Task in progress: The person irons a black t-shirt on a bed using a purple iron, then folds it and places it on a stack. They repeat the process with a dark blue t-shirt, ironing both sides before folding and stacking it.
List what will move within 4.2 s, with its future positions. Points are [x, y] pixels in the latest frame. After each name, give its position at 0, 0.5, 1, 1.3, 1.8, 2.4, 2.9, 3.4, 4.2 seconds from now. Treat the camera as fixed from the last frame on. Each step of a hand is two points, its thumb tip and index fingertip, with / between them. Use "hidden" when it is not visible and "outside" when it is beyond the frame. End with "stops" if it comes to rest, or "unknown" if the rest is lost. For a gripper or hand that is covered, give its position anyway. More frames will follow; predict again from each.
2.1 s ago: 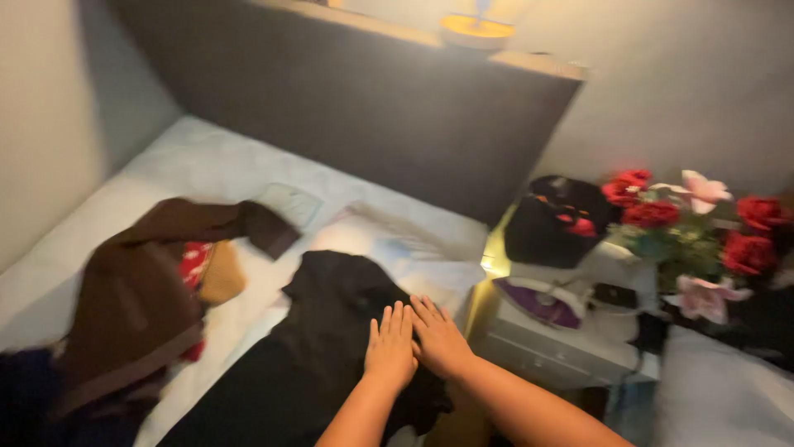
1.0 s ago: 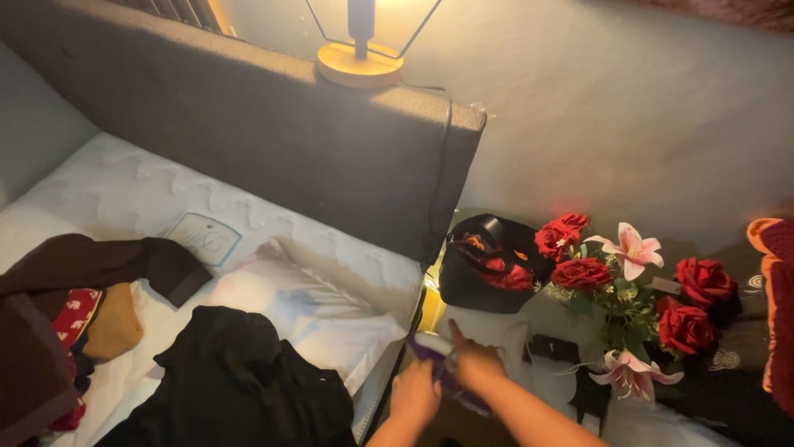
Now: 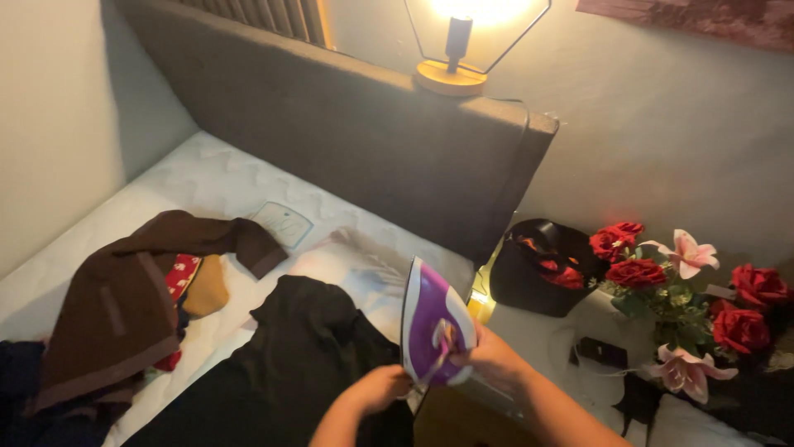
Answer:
purple and white iron: [437, 325] [423, 317] [480, 260] [422, 284] [328, 370] [350, 337] [347, 285] [327, 326] [316, 296]
black t-shirt: [285, 385] [285, 385] [285, 385] [285, 385] [275, 409] [281, 402] [292, 380] [323, 393] [273, 399]
left hand: [411, 385]/[417, 380] [419, 368]/[419, 364] unknown
right hand: [456, 367]/[451, 346] [440, 350]/[437, 319] [487, 301]/[485, 268] [442, 325]/[443, 303] [345, 353]/[346, 327] [362, 329]/[361, 299] [367, 292]/[359, 262] [357, 341]/[330, 325] [323, 304]/[318, 286]

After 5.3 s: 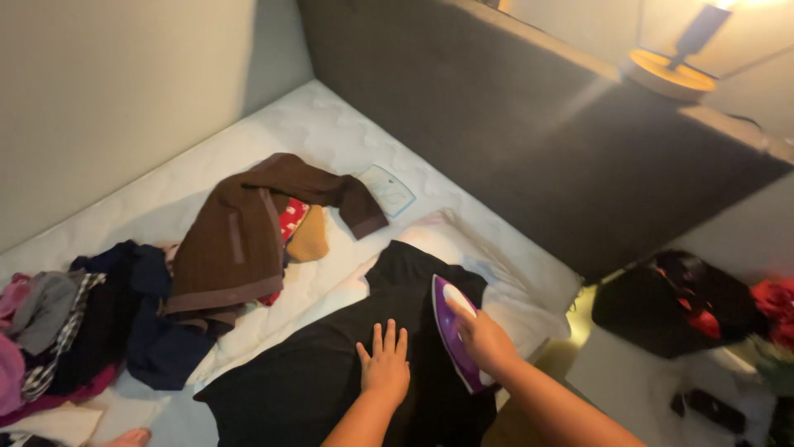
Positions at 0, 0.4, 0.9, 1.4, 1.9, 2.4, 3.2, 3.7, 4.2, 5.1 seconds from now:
purple and white iron: [460, 333] [453, 355] [462, 348] [462, 337] [462, 318] [425, 368] [390, 350] [403, 355] [457, 358] [507, 322]
black t-shirt: [347, 379] [347, 379] [382, 347] [380, 343] [363, 356] [363, 356] [363, 356] [363, 356] [363, 356] [368, 349]
left hand: [407, 364]/[403, 329] [404, 303]/[408, 294] [421, 259]/[415, 257] [423, 264]/[420, 246] [430, 353]/[424, 318] [367, 335]/[359, 309] [361, 330]/[359, 314] [380, 365]/[376, 328] [427, 378]/[427, 342] [504, 379]/[506, 354]
right hand: [457, 331]/[447, 303] [455, 360]/[448, 316] [468, 373]/[454, 326] [468, 350]/[456, 308] [462, 323]/[462, 285] [426, 372]/[418, 339] [386, 346]/[373, 312] [402, 357]/[393, 319] [459, 363]/[451, 325] [512, 343]/[506, 301]

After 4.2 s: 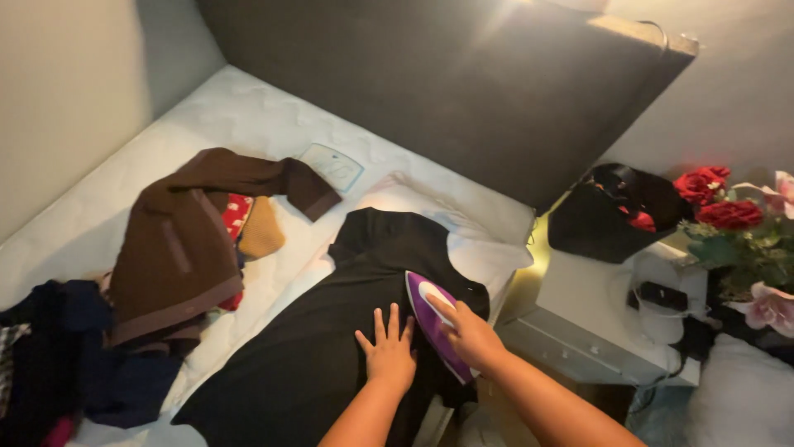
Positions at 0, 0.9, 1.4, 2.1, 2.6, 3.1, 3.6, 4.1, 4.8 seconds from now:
purple and white iron: [439, 325] [481, 279] [433, 338] [442, 313] [439, 319] [442, 313] [442, 291] [437, 330] [375, 309]
black t-shirt: [335, 354] [352, 335] [343, 348] stops
left hand: [414, 352]/[408, 317] [488, 335]/[486, 311] [408, 338]/[398, 304] [409, 336]/[398, 296] [411, 336]/[401, 294] [411, 326]/[397, 285] [412, 325]/[399, 285] [380, 332]/[363, 298] [291, 320]/[289, 312]
right hand: [443, 330]/[428, 295] [489, 299]/[477, 259] [439, 341]/[441, 298] [439, 320]/[447, 281] [440, 323]/[442, 284] [442, 314]/[447, 278] [443, 293]/[451, 261] [435, 326]/[428, 292] [366, 310]/[360, 274]

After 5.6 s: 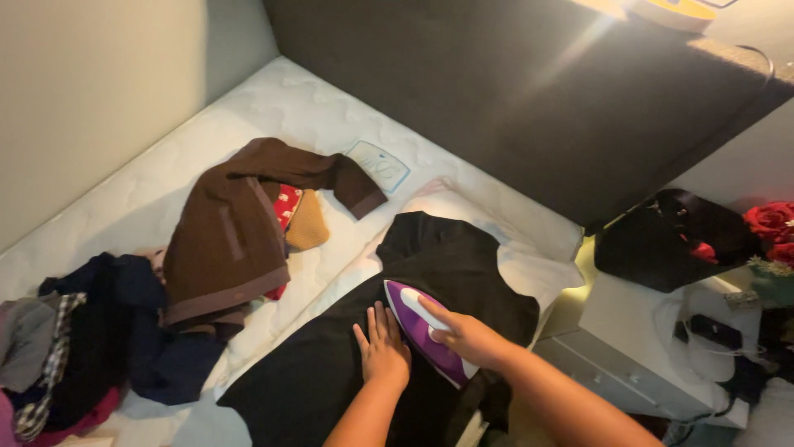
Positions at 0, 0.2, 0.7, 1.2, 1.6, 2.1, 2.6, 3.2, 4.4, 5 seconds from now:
purple and white iron: [427, 330] [442, 320] [481, 297] [460, 324] [408, 356] [372, 378] [399, 326] [400, 321] [469, 285] [452, 343]
left hand: [405, 342]/[387, 306] [423, 332]/[404, 298] [459, 319]/[444, 288] [418, 324]/[401, 293] [370, 340]/[345, 315] [339, 358]/[317, 331] [366, 343]/[355, 316] [388, 337]/[368, 308] [443, 309]/[430, 278] [417, 347]/[412, 314]
right hand: [432, 337]/[421, 296] [443, 328]/[431, 290] [482, 306]/[471, 269] [463, 322]/[458, 289] [408, 353]/[404, 315] [362, 372]/[360, 330] [387, 320]/[392, 281] [396, 318]/[397, 280] [471, 290]/[471, 258] [453, 349]/[462, 315]

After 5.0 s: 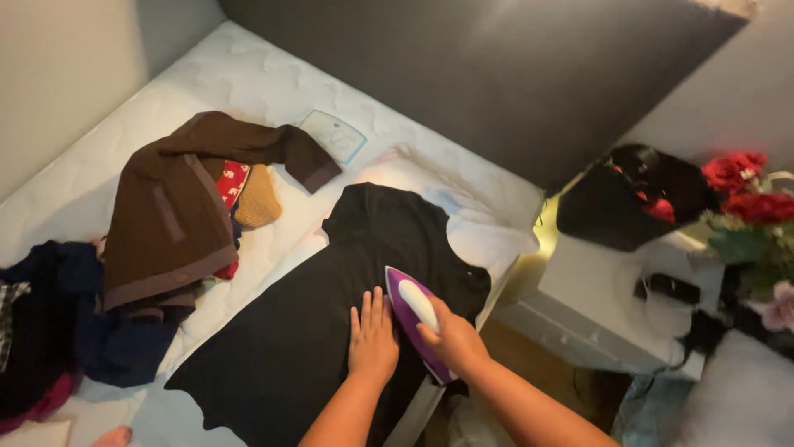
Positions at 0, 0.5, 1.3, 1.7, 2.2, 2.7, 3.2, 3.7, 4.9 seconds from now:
purple and white iron: [419, 322] [455, 324] [453, 328] [474, 318] [403, 327] [382, 345] [376, 386] [361, 369] [380, 348]
left hand: [387, 328]/[381, 296] [405, 348]/[405, 312] [416, 341]/[419, 308] [414, 344]/[416, 309] [363, 350]/[346, 315] [335, 368]/[306, 343] [316, 371]/[302, 342] [323, 349]/[316, 319] [374, 362]/[349, 333]
right hand: [420, 328]/[429, 293] [456, 329]/[470, 308] [453, 330]/[469, 308] [473, 317]/[490, 300] [405, 333]/[412, 304] [385, 349]/[376, 315] [373, 378]/[363, 355] [360, 361]/[362, 338] [385, 350]/[362, 321]

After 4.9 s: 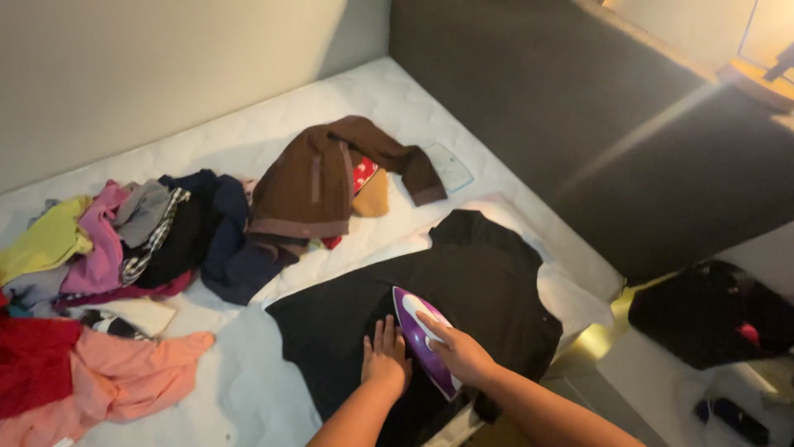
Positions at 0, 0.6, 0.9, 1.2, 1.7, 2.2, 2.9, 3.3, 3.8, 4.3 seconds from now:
purple and white iron: [426, 339] [443, 307] [457, 311] [452, 303] [438, 347] [390, 364] [361, 333] [372, 320] [417, 336] [437, 359]
left hand: [411, 355]/[396, 321] [423, 332]/[409, 306] [429, 328]/[409, 300] [433, 329]/[412, 299] [397, 338]/[382, 309] [351, 356]/[333, 326] [341, 336]/[325, 312] [355, 328]/[341, 304] [403, 353]/[385, 319] [425, 381]/[405, 341]
right hand: [430, 343]/[418, 310] [443, 311]/[428, 281] [456, 312]/[439, 284] [451, 304]/[437, 276] [442, 343]/[434, 324] [387, 364]/[392, 338] [349, 326]/[362, 301] [363, 313]/[378, 289] [417, 336]/[424, 314] [443, 369]/[451, 343]

